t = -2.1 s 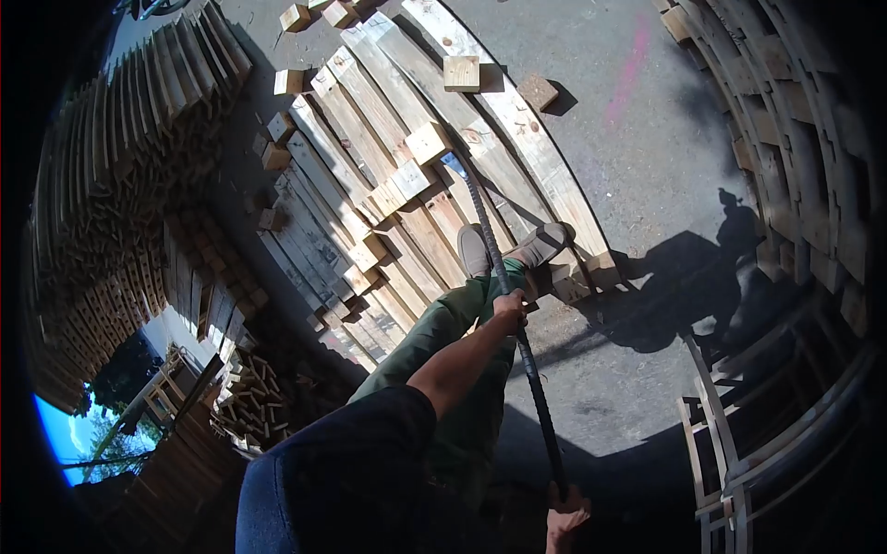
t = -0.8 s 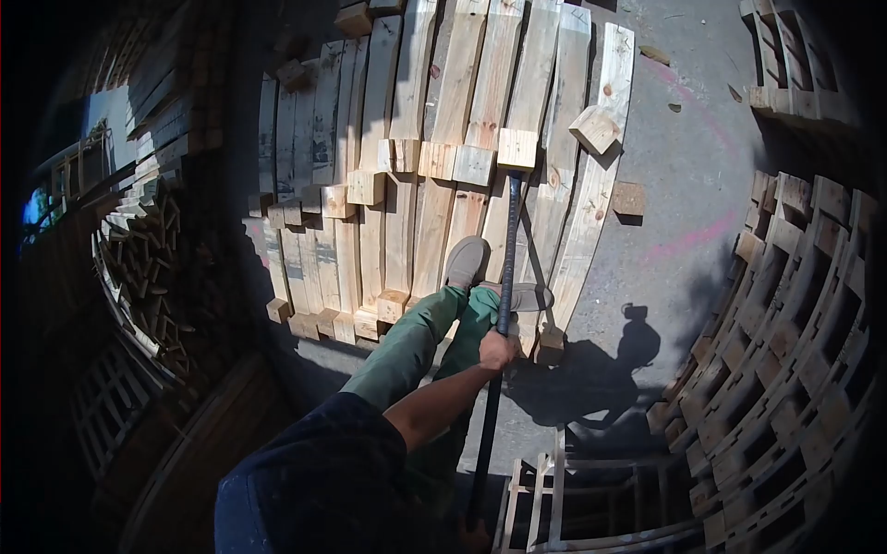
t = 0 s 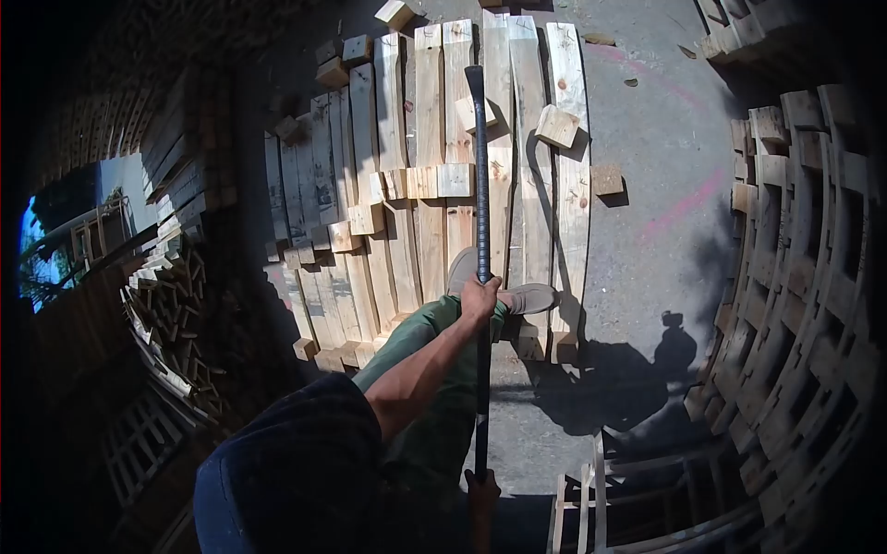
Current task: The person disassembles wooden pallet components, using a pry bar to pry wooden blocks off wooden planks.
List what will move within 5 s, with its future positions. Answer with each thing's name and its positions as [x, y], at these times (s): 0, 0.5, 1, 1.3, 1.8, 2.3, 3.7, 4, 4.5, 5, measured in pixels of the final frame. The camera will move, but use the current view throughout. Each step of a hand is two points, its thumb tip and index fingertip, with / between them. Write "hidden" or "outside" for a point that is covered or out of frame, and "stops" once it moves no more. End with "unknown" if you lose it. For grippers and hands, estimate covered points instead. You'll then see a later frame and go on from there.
long metal pry bar: [482, 284] [458, 362] [426, 366] [424, 385] [449, 364] [440, 357] [423, 345] [431, 358] [447, 333] [417, 331]
grey-topped wooden block: [455, 180] [455, 180] [455, 180] [455, 180] [455, 180] [456, 178] [460, 181] [458, 182] [460, 145] [419, 132]
left hand: [496, 281]/[488, 284] [483, 350]/[472, 354] [455, 353]/[447, 357] [452, 367]/[444, 369] [461, 348]/[458, 353] [453, 348]/[449, 353] [434, 342]/[426, 338] [445, 353]/[438, 348] [453, 347]/[448, 346] [428, 331]/[421, 330]
right hand: [469, 474]/[479, 478] [420, 545]/[430, 552] [387, 538]/[401, 548] [376, 549]/[390, 553] [424, 521]/[435, 526] [415, 509]/[424, 522] [390, 512]/[407, 511] [384, 523]/[402, 515] [421, 473]/[428, 479] [392, 512]/[400, 518]

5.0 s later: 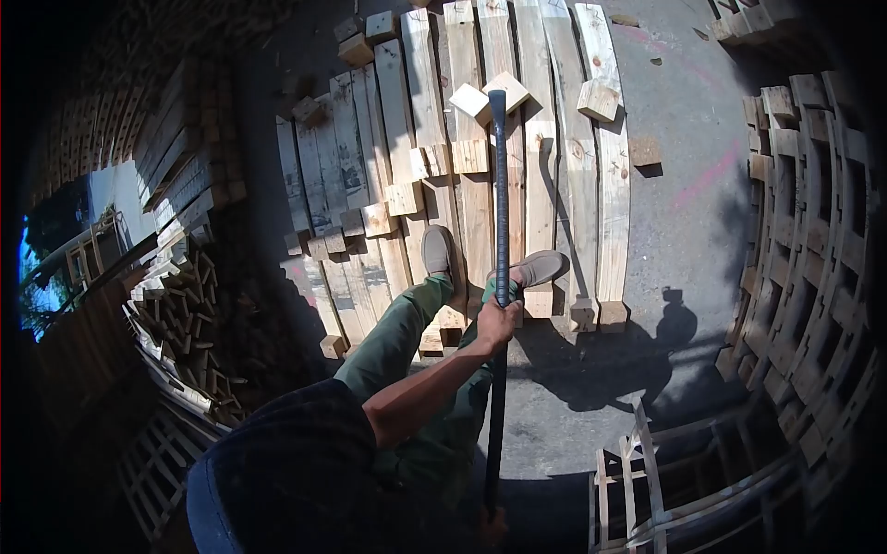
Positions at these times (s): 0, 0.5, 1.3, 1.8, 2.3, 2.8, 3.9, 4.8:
long metal pry bar: [500, 305] [473, 333] [469, 338] [464, 346] [473, 321] [489, 304] [433, 352] [411, 346]
yellowish grained wooden block: [470, 157] [470, 157] [470, 151] [469, 149] [470, 147] [469, 145] [443, 110] [443, 110]
left hand: [517, 302]/[504, 303] [494, 324]/[487, 329] [487, 321]/[481, 324] [483, 309]/[479, 321] [484, 319]/[474, 322] [497, 319]/[491, 319] [449, 344]/[442, 348] [436, 324]/[431, 326]
right hand: [484, 507]/[490, 512] [450, 518]/[458, 533] [442, 509]/[449, 517] [437, 508]/[449, 519] [445, 494]/[456, 497] [481, 453]/[489, 460] [418, 535]/[433, 535] [383, 486]/[393, 492]

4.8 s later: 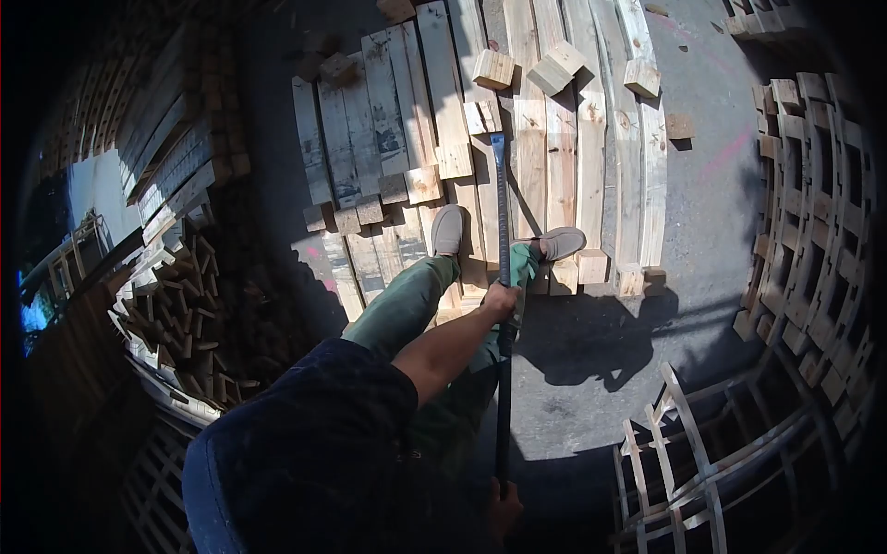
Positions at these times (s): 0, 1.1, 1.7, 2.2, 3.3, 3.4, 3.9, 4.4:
long metal pry bar: [504, 312] [505, 310] [495, 284] [509, 281] [498, 286] stops
cracked wooden block: [482, 116] [486, 110] [490, 104] [486, 91] [490, 111] stops
left hand: [519, 288]/[511, 291] [514, 287]/[511, 294] [504, 277]/[498, 282] [522, 268]/[508, 274] [509, 277]/[503, 282] stops
right hand: [497, 479]/[504, 483] [509, 482]/[520, 488] [496, 469]/[504, 473] [511, 496]/[522, 499] [494, 453]/[503, 456] [498, 440]/[506, 442] [492, 460]/[501, 465] [496, 423]/[502, 427]

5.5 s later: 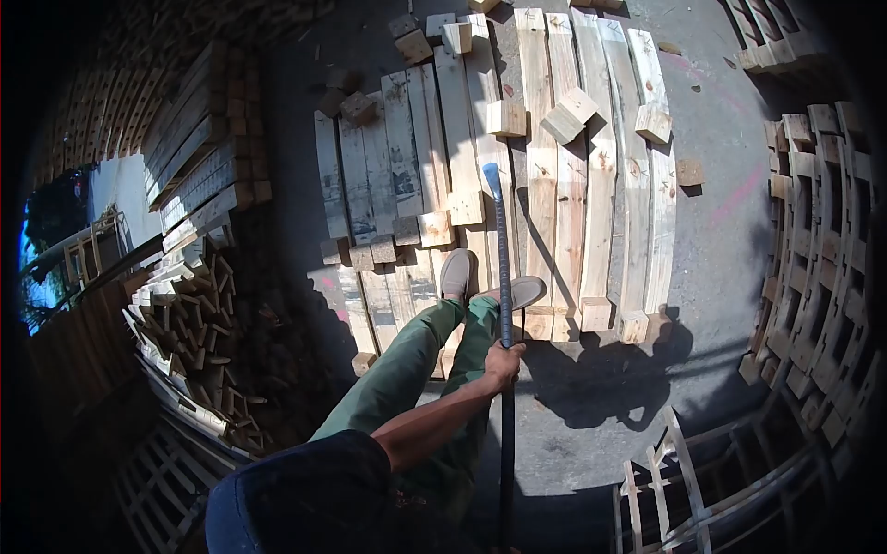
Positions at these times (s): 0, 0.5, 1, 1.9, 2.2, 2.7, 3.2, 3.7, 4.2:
long metal pry bar: [507, 353] [484, 382] [479, 390] [481, 392] [483, 389] [468, 410] [474, 374] [458, 374] [454, 375]
left hand: [524, 345]/[516, 349] [501, 359]/[493, 366] [494, 373]/[491, 377] [492, 371]/[490, 376] [491, 371]/[490, 375] [484, 391]/[477, 392] [480, 378]/[475, 377] [471, 363]/[461, 362] [464, 373]/[458, 366]
right hand: [491, 550]/[504, 548] [483, 551]/outside [475, 534]/[487, 542] [484, 534]/[495, 541] [487, 535]/[500, 540] outside [462, 516]/[470, 518] [431, 513]/[439, 518] [421, 510]/[428, 517]

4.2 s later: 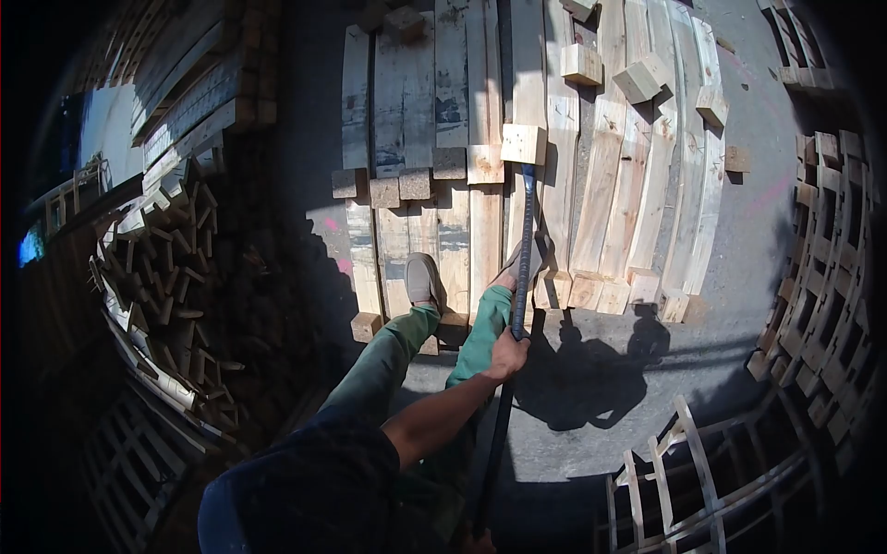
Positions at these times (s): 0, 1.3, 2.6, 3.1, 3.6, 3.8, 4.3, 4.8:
long metal pry bar: [516, 339] [533, 318] [492, 368] [472, 450] [475, 492] [471, 491] [447, 481] [415, 467]
cream wooden block: [523, 144] [522, 131] [508, 88] stops
left hand: [524, 339]/[512, 330] [545, 327]/[536, 323] [513, 354]/[498, 357] [254, 310]/[259, 320] [285, 387]/[284, 395] [277, 383]/[277, 391] [257, 329]/[266, 338] [294, 373]/[310, 369]
right hand: [469, 519]/[474, 525] [519, 467]/[525, 469] outside outside outside outside outside outside

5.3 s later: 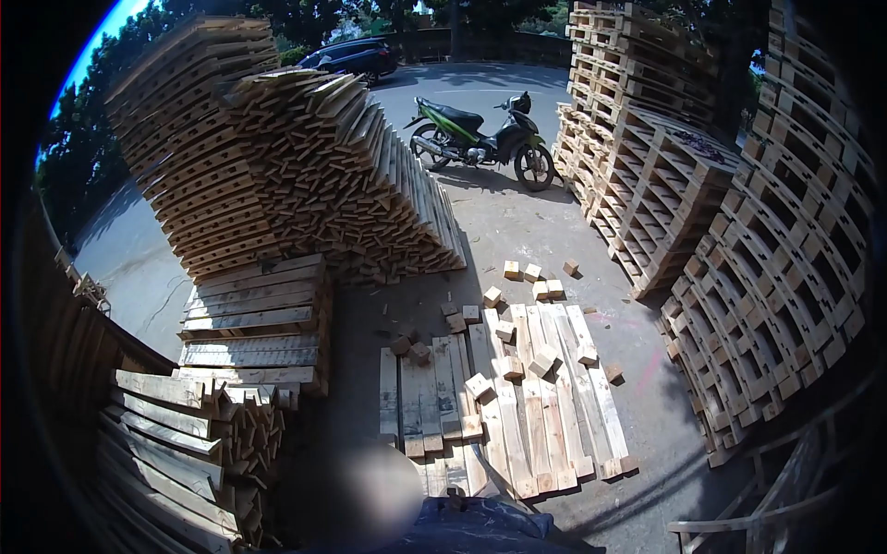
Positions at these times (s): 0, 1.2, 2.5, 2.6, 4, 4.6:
long metal pry bar: [499, 481] [525, 515] [515, 527] stops
orange-stained wooden block: [471, 427] [471, 427] [471, 427] [471, 427] [494, 434] [497, 429]
left hand: [396, 482]/[395, 491] [419, 542]/[418, 547] [526, 511]/[518, 520] [528, 522]/[519, 528] [517, 531]/[512, 539] [524, 524]/[517, 530]
right hand: [562, 543]/[576, 549] outside outside outside outside outside

